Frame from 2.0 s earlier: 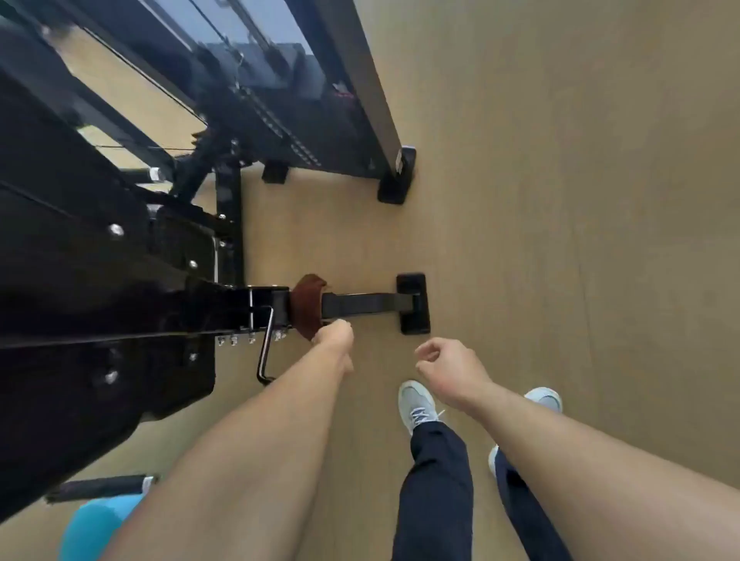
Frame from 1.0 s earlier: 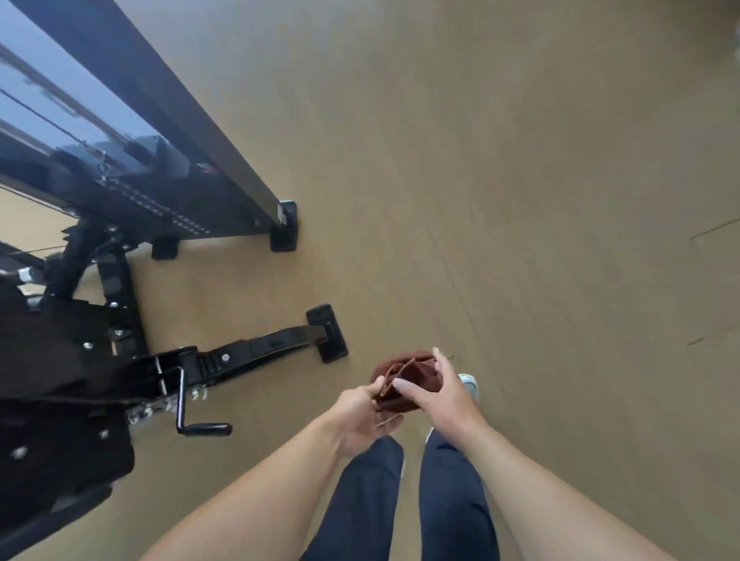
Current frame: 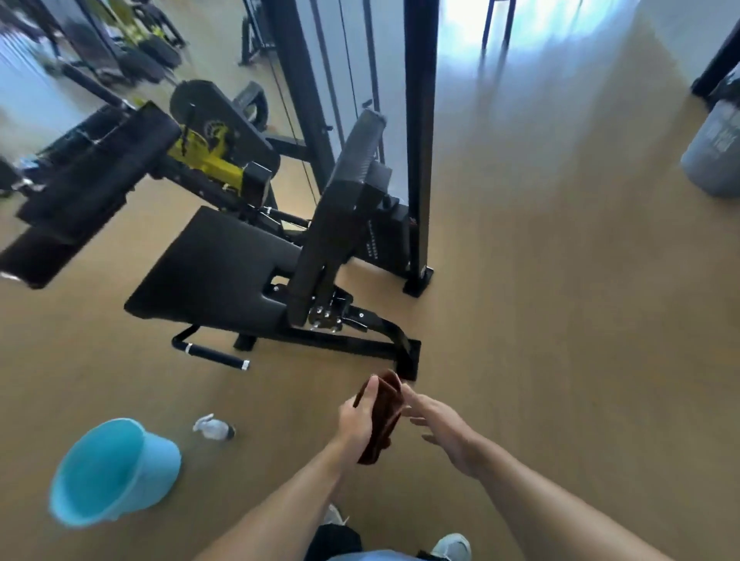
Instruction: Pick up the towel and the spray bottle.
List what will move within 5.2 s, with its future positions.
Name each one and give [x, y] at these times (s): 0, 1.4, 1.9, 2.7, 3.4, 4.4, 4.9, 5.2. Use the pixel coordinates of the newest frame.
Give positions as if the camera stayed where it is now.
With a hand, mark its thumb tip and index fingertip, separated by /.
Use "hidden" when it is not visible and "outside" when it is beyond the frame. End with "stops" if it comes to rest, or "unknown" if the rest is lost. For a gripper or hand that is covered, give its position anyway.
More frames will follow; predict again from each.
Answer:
brown towel: [382, 414] outside outside outside outside outside outside [4, 356]
left hand: [377, 378]/[386, 404] [53, 430]/[68, 432] [62, 370]/[72, 371] [48, 347]/[50, 352] [66, 351]/[85, 354] [37, 332]/[38, 339] [59, 353]/[65, 334] [72, 359]/[70, 348]
right hand: [402, 385]/[392, 400] [87, 409]/[78, 404] [62, 377]/[62, 355] [56, 346]/[58, 350] [63, 350]/[86, 350] [88, 415]/[102, 408] [125, 391]/[119, 390] [139, 377]/[139, 389]

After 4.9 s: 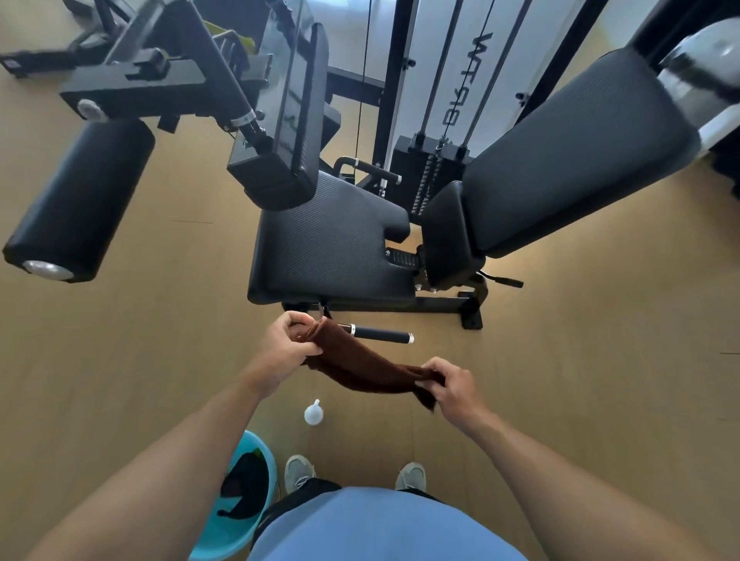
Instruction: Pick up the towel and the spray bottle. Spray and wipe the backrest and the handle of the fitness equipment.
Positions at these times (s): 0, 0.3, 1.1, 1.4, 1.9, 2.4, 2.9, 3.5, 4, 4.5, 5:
brown towel: [364, 364] [384, 366] [368, 444] [360, 455] [382, 467] [493, 371] [519, 273] [671, 49] [515, 184] [717, 16] [563, 90]
white and teal spray bottle: [313, 413] [313, 413] [313, 413] [313, 413] [350, 410] [466, 368] [484, 290] [509, 193] [489, 169] [488, 212] [445, 208]
left hand: [321, 353]/[316, 328] [338, 357]/[336, 345] [330, 425]/[329, 417] [325, 418]/[315, 409] [360, 412]/[362, 413] [483, 379]/[486, 373] [523, 232]/[521, 232] [502, 111]/[511, 131] [493, 94]/[477, 98] [512, 168]/[517, 160] [444, 163]/[444, 149]
right hand: [418, 382]/[416, 382] [422, 363]/[420, 377] [377, 435]/[376, 441] [357, 458]/[365, 453] [388, 470]/[391, 462] [486, 350]/[487, 354] [511, 236]/[498, 243] [652, 60]/[675, 52] [506, 184]/[491, 200] [711, 26]/outside [557, 96]/[570, 90]

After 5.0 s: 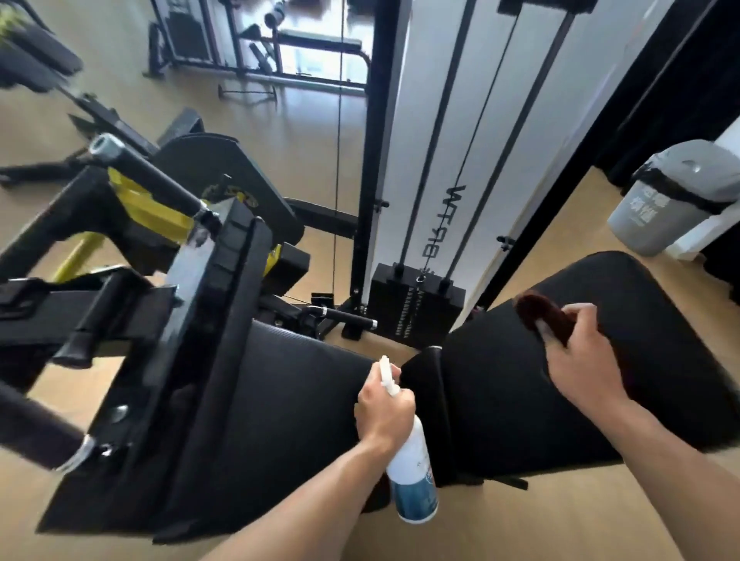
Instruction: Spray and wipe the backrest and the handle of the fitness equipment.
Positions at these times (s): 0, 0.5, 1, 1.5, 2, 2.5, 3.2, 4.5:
brown towel: [548, 319] [343, 343] [369, 370] [334, 413] [309, 443] [314, 417] [392, 379] [297, 403]
white and teal spray bottle: [407, 453] [320, 396] [350, 411] [344, 506] [313, 551] [301, 508] [341, 388] outside
left hand: [402, 396]/[402, 379] [290, 340]/[288, 333] [302, 357]/[302, 353] [273, 469]/[264, 458] [240, 510]/[231, 500] [239, 441]/[236, 432] [301, 324]/[308, 323] outside
right hand: [541, 327]/[557, 320] [351, 332]/[341, 339] [375, 350]/[369, 350] [327, 414]/[326, 412] [302, 446]/[302, 443] [306, 425]/[305, 422] [388, 378]/[384, 377] [294, 395]/[289, 379]

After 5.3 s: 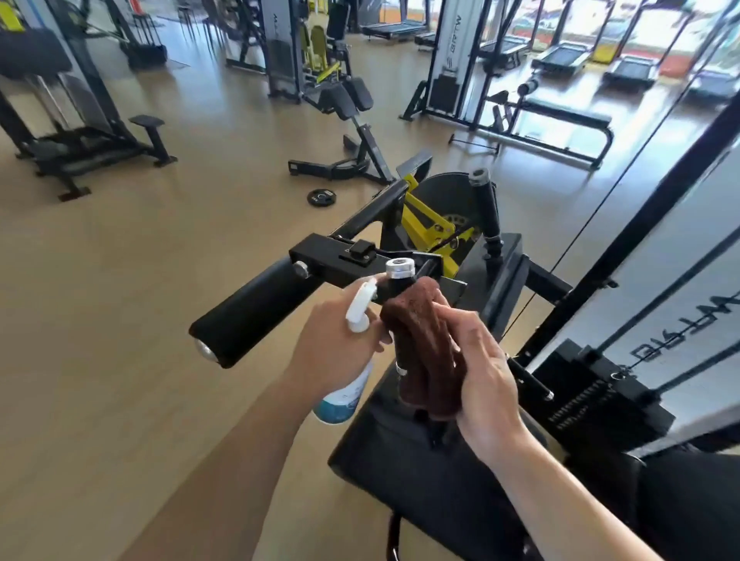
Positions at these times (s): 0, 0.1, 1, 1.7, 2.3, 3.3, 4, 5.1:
brown towel: [423, 347] [408, 341] [445, 351] [496, 361] [509, 327] [506, 331] [527, 286] [462, 437]
white and teal spray bottle: [349, 376] [355, 378] [331, 378] [501, 288] [479, 262] [473, 235] [517, 255] [396, 482]
left hand: [383, 315]/[384, 291] [373, 312]/[387, 287] [366, 284]/[360, 260] [548, 206]/[538, 178] [519, 185]/[505, 163] [498, 163]/[482, 151] [547, 176]/[541, 156] [405, 394]/[403, 374]
right hand: [445, 317]/[431, 301] [396, 335]/[435, 293] [436, 350]/[447, 311] [475, 353]/[516, 355] [488, 325]/[516, 339] [492, 324]/[499, 328] [514, 278]/[513, 290] [439, 442]/[462, 422]

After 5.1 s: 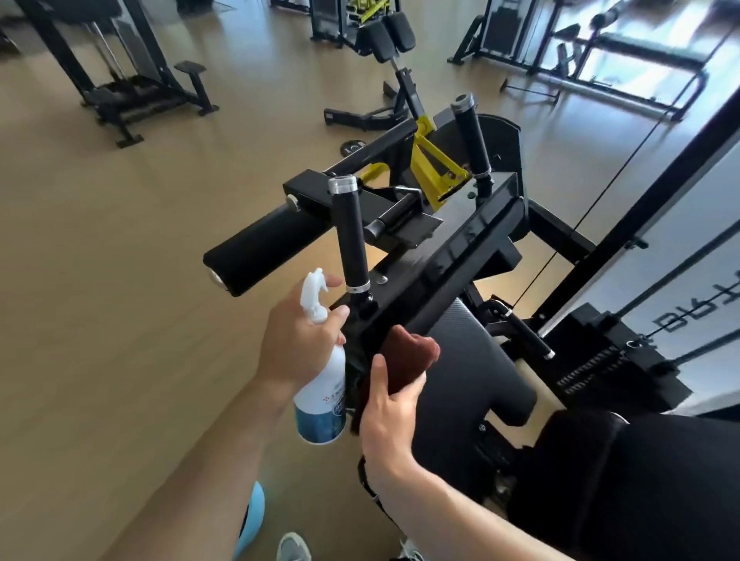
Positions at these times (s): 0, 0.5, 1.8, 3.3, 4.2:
brown towel: [405, 356] [460, 280] [529, 189] [478, 146] [472, 151]
white and teal spray bottle: [320, 376] [303, 378] [485, 280] [458, 57] [426, 136]
left hand: [341, 305]/[339, 286] [343, 304]/[343, 289] [498, 215]/[500, 201] [465, 58]/[456, 33] [453, 82]/[448, 64]
right hand: [377, 355]/[413, 347] [436, 274]/[464, 284] [520, 188]/[526, 203] [462, 139]/[485, 131] [448, 167]/[476, 117]

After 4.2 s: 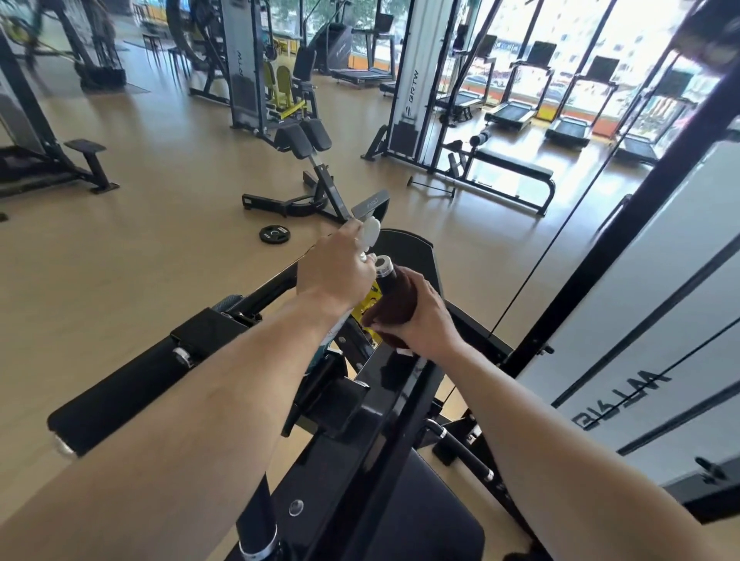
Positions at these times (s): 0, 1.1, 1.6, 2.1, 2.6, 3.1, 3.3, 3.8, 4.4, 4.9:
brown towel: [394, 305] [382, 257] [390, 289] [395, 302] [397, 304] [390, 283] [395, 301] [397, 305] [397, 303] hidden
white and teal spray bottle: [345, 301] [336, 305] [336, 312] [332, 314] [332, 317] [329, 317] [330, 316] [328, 317] [326, 317] hidden
left hand: [370, 249]/[363, 230] [355, 238]/[353, 222] [365, 248]/[358, 234] [355, 243]/[355, 229] [362, 245]/[360, 228] [356, 245]/[356, 229] [359, 245]/[358, 226] [356, 238]/[346, 221] [353, 241]/[344, 220] unknown
right hand: [370, 325]/[395, 269] [357, 274]/[377, 242] [365, 301]/[383, 267] [375, 322]/[390, 286] [376, 325]/[391, 285] [371, 307]/[391, 269] [376, 319]/[390, 283] [377, 331]/[395, 290] [378, 317]/[396, 283] unknown

